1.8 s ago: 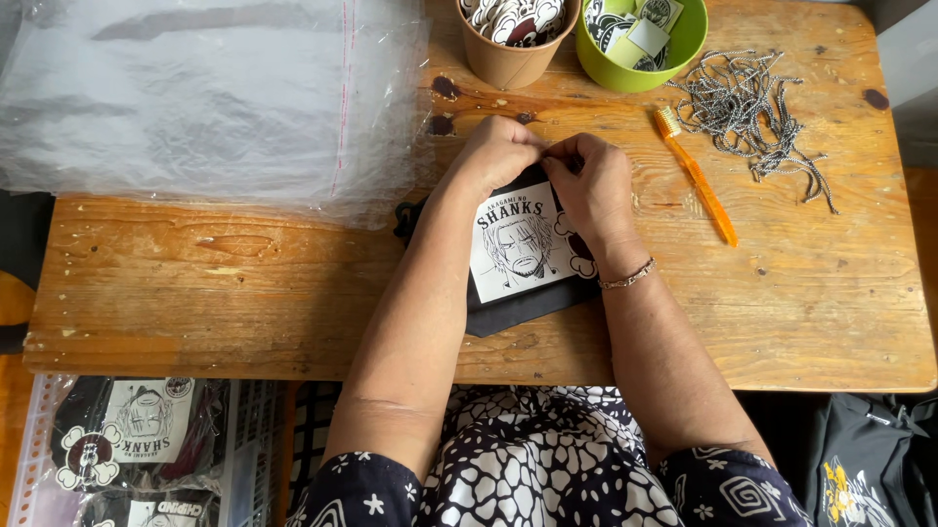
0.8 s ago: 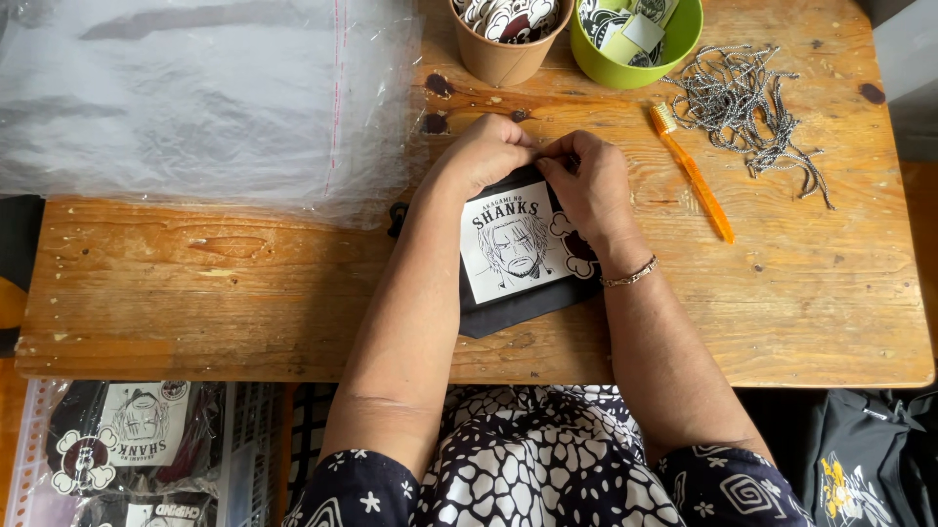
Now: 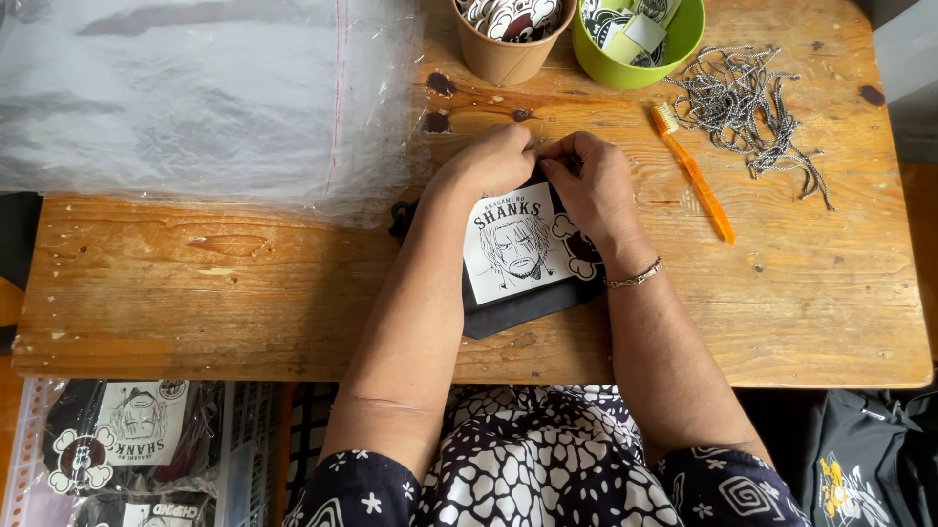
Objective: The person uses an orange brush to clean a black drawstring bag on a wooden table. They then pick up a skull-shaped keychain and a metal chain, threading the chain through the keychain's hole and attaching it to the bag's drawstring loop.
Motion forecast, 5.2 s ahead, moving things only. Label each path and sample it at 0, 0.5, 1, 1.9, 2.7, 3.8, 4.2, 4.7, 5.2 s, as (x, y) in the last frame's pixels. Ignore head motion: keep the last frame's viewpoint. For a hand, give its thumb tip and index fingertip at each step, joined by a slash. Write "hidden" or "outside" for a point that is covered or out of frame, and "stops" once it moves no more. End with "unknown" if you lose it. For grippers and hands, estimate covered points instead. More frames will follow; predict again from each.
skull and crossbones keychain: (580, 246) (585, 236) (579, 229) stops
short metal ball chain: hidden (570, 201) (559, 164) (577, 135) (571, 137) (557, 156) (559, 164) (561, 177) hidden
left hand: (537, 156)/(527, 170) (529, 135)/(525, 149) (546, 140)/(539, 160) (561, 153)/(564, 133) (547, 154)/(543, 157) (547, 155)/(558, 147) (551, 149)/(548, 144) (550, 156)/(551, 134) (548, 159)/(540, 132)
right hand: (545, 164)/(547, 156) (577, 144)/(563, 128) (573, 141)/(565, 138) (569, 139)/(562, 152) (563, 142)/(552, 152) (566, 164)/(566, 154) (551, 164)/(557, 160) (553, 181)/(566, 179) (538, 197)/(561, 172)

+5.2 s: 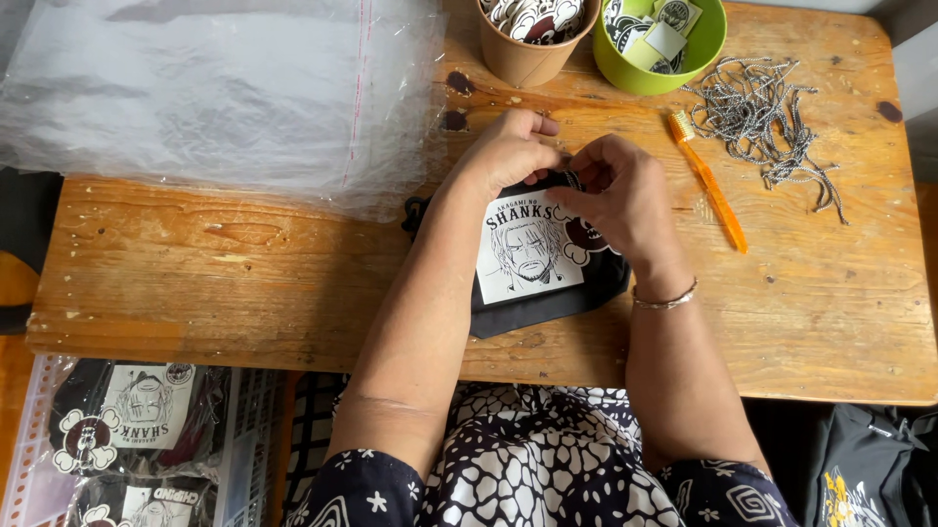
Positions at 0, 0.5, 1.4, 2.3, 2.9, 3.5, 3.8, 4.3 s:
skull and crossbones keychain: (585, 230) (583, 230) (583, 225) (586, 226) (589, 253) (589, 238) stops
short metal ball chain: hidden hidden (572, 174) (577, 159) (577, 173) (576, 146) (576, 156) (576, 164)
left hand: (562, 160)/(555, 133) (558, 166)/(557, 136) (572, 171)/(574, 148) (574, 162)/(571, 150) (587, 158)/(576, 147) (586, 151)/(573, 152) (580, 139)/(567, 145) (565, 166)/(571, 142)
right hand: (551, 197)/(575, 173) (564, 175)/(572, 166) (580, 191)/(580, 191) (574, 175)/(573, 189) (562, 233)/(576, 237) (569, 161)/(573, 161) (575, 162)/(588, 162) (572, 168)/(574, 171)

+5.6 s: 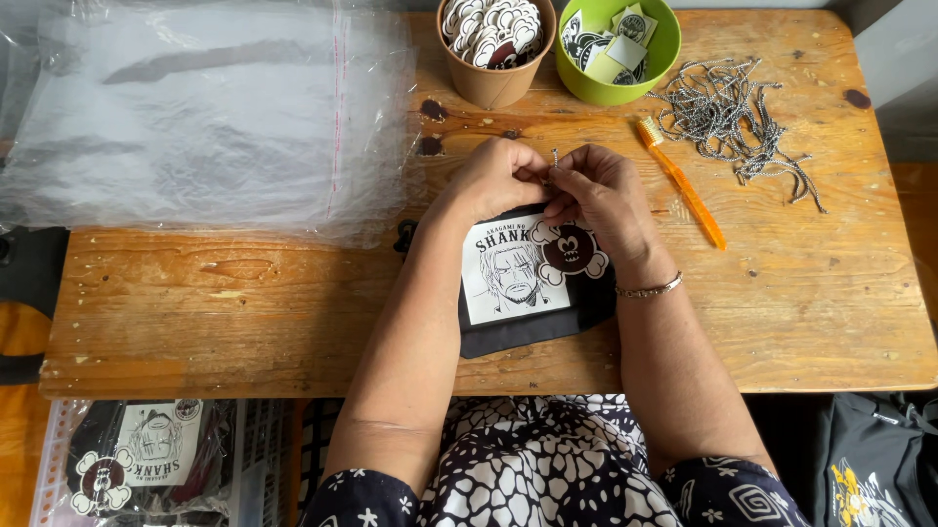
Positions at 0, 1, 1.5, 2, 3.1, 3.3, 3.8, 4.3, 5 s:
short metal ball chain: (554, 165) (564, 163) (565, 162) (557, 182) (562, 206) (558, 196) (543, 178) (551, 173) (559, 166)
left hand: (553, 198)/(559, 179) (550, 182)/(551, 177) (550, 171)/(559, 168) (544, 184)/(549, 184) (551, 192)/(546, 192) (551, 191)/(546, 191) (549, 186)/(547, 188) (536, 186)/(545, 168) (553, 175)/(553, 153)
right hand: (553, 173)/(554, 176) (562, 165)/(561, 173) (565, 163)/(562, 172) (565, 196)/(567, 168) (561, 186)/(565, 194) (548, 172)/(554, 186) (552, 166)/(558, 180) (545, 183)/(551, 179) (544, 187)/(541, 192)

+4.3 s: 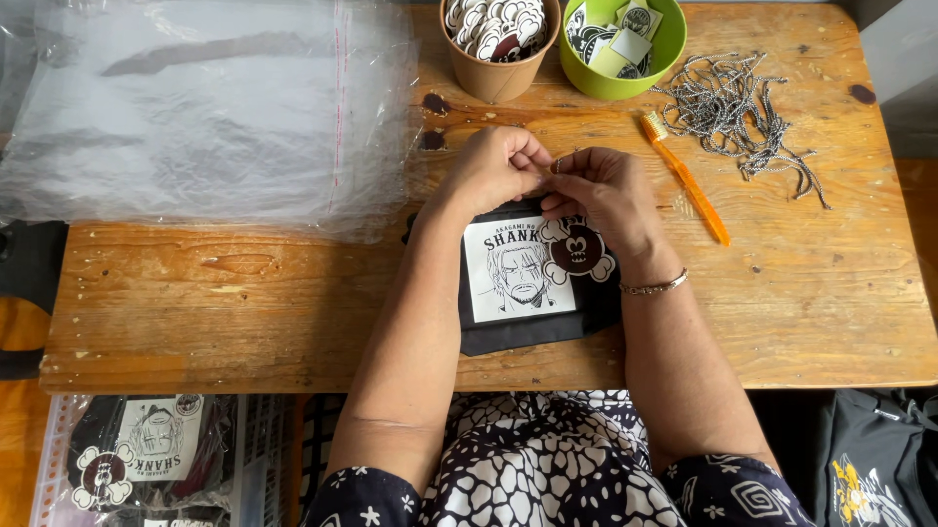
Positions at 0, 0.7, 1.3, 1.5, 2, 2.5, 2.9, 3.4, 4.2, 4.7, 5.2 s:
short metal ball chain: (554, 168) (562, 161) (563, 157) (565, 161) (559, 193) (554, 199) (557, 197) (560, 193) (561, 194) (562, 197) (565, 206)
left hand: (539, 182)/(548, 163) (556, 171)/(556, 148) (552, 171)/(551, 167) (554, 168)/(555, 166) (560, 205)/(567, 168) (561, 212)/(567, 175) (561, 201)/(569, 166) (562, 180)/(569, 177) (565, 177)/(563, 179) (558, 171)/(559, 176) (563, 183)/(567, 178)
right hand: (549, 179)/(554, 174) (547, 183)/(544, 188) (560, 167)/(556, 178) (558, 171)/(560, 178) (560, 182)/(565, 175) (554, 195)/(561, 180) (555, 191)/(562, 175) (573, 174)/(565, 167) (571, 175)/(567, 169) (585, 237)/(579, 227) (584, 257)/(580, 244)

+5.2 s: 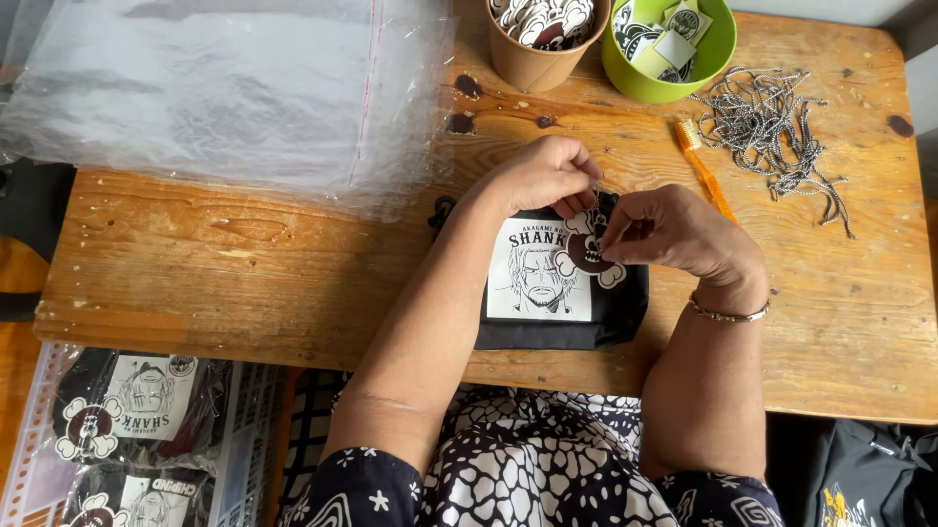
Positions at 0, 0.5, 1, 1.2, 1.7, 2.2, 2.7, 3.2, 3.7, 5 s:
short metal ball chain: (594, 205) hidden hidden hidden (611, 212) (611, 213) (617, 221) (622, 213) (619, 214) (620, 221)
left hand: (593, 181)/(596, 176) (581, 174)/(598, 168) (580, 274)/(592, 197) (587, 304)/(589, 194) (597, 308)/(586, 209) (592, 221)/(592, 203) (601, 219)/(605, 216) stops
right hand: (606, 260)/(604, 245) (574, 271)/(592, 211) (587, 271)/(605, 215) (581, 283)/(607, 228) (591, 289)/(620, 209) (627, 232)/(623, 217) (628, 226)/(623, 211) (624, 220)/(617, 207) (608, 222)/(619, 211) (615, 232)/(623, 228)

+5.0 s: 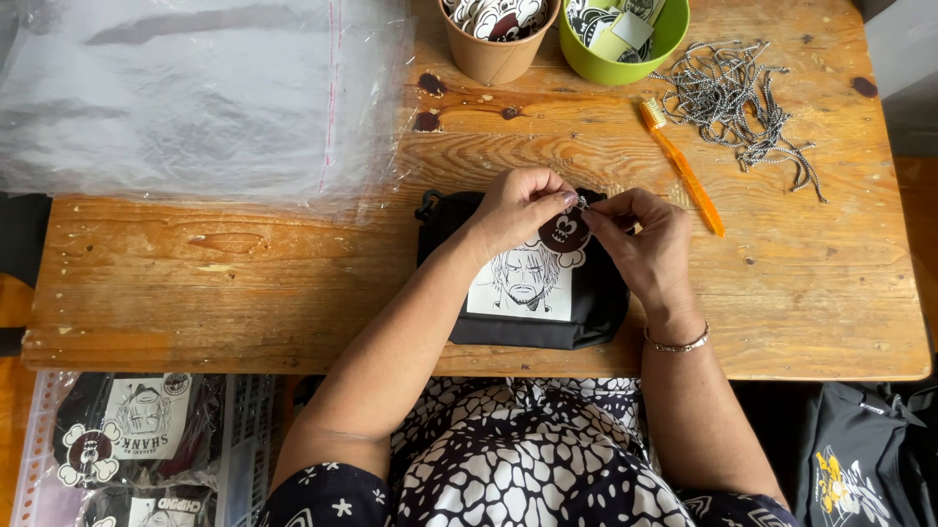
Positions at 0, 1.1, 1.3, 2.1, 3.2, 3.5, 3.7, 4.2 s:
black pouch with Shanks print: (522, 269) (522, 256) (521, 243) (525, 235) (528, 225) stops
skull and crossbones keychain: (564, 231) (558, 216) (553, 209) (578, 219) (589, 212) (603, 207) (632, 172) (643, 156)
short metal ball chain: (582, 205) hidden hidden (582, 178) stops
left hand: (571, 201)/(575, 198) (553, 280)/(512, 201) (560, 264)/(512, 185) (561, 258)/(525, 187) (514, 250)/(480, 164) (503, 236)/(471, 171) (503, 235)/(474, 163) (530, 241)/(471, 163)
right hand: (586, 217)/(593, 213) (553, 249)/(568, 186) (554, 244)/(558, 210) (573, 234)/(566, 220) (443, 255)/(467, 180) (475, 226)/(513, 169) (455, 231)/(501, 169) (663, 209)/(646, 139)

